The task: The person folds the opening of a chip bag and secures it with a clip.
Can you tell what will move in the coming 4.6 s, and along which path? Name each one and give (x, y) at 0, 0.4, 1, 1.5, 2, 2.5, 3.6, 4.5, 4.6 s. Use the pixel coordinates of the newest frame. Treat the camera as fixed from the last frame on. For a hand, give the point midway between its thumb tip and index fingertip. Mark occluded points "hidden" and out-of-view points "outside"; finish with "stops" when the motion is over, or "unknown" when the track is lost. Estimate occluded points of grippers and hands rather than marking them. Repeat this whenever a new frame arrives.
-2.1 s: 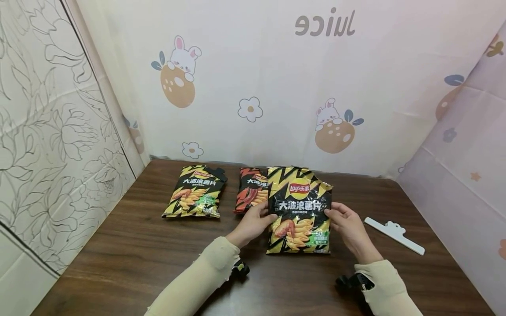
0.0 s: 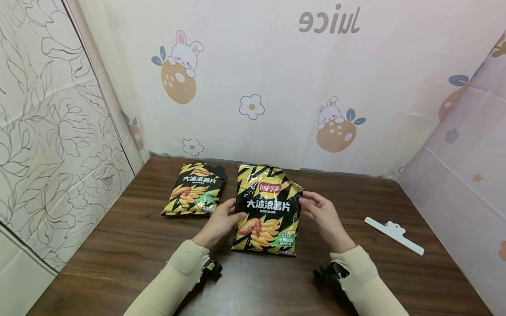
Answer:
left hand: (254, 208) (253, 208) (251, 203) (249, 177) (256, 158) (278, 159) (280, 171) stops

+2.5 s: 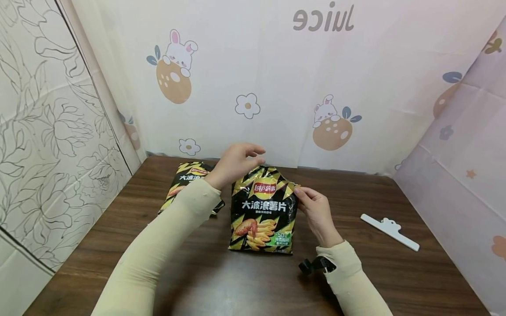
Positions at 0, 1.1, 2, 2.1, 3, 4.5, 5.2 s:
left hand: (273, 157) (276, 170) (275, 168) (276, 168) (273, 168) (276, 176) (277, 176)

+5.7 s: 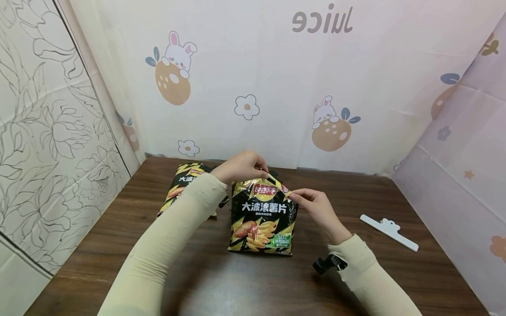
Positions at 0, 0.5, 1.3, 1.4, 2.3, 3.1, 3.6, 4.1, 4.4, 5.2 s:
right hand: (297, 195) (297, 196) (298, 196) (298, 196) (334, 183) (381, 197) (391, 211) (391, 218) (393, 219) (399, 224)

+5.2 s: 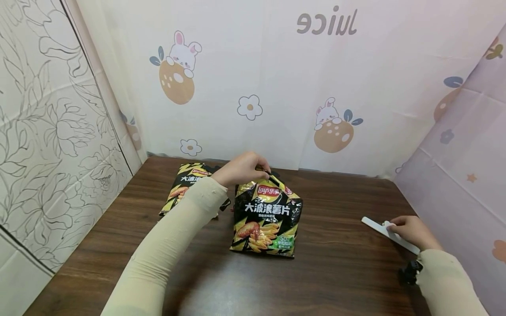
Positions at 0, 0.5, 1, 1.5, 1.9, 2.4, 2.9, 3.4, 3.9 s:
white bag clip: (391, 233) (390, 233) (385, 232) (382, 225) (376, 214) (361, 201) (344, 186) (321, 180) (303, 187)
right hand: (401, 227) (402, 226) (399, 226) (394, 218) (388, 208) (374, 195) (359, 179) (335, 173) (318, 179)

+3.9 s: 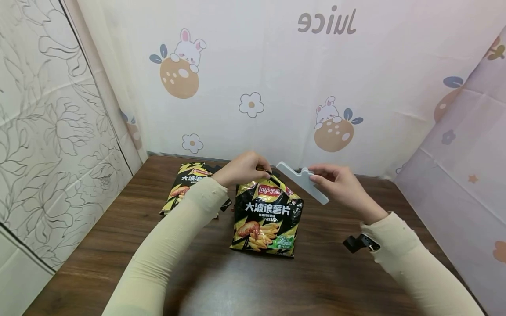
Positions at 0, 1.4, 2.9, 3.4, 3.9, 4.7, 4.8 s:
white bag clip: (303, 182) (296, 186) stops
left hand: (278, 177) (278, 174) (279, 170) (279, 170) (271, 165) (250, 180) (250, 185)
right hand: (317, 175) (310, 179) stops

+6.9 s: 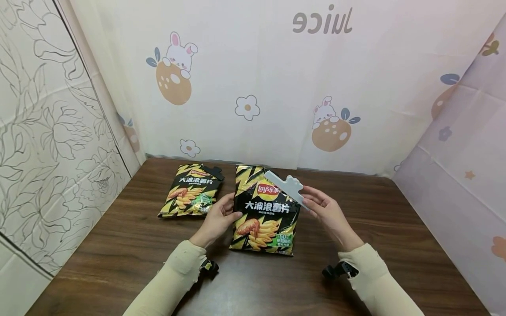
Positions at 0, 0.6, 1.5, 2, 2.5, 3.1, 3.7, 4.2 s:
large yellow and black chip bag: (265, 210) (265, 210) (270, 209) (280, 209) (292, 209) (305, 207) (316, 202) (323, 201)
white bag clip: (289, 189) (289, 188) (292, 186) (301, 185) (313, 185) (327, 185) (338, 181) (344, 179)
left hand: (249, 204) (247, 203) (252, 202) (260, 204) (272, 210) (287, 213) (297, 209) (304, 210)
right hand: (312, 193) (300, 213) (302, 211) (312, 211) (322, 210) (336, 209) (346, 203) (353, 201)

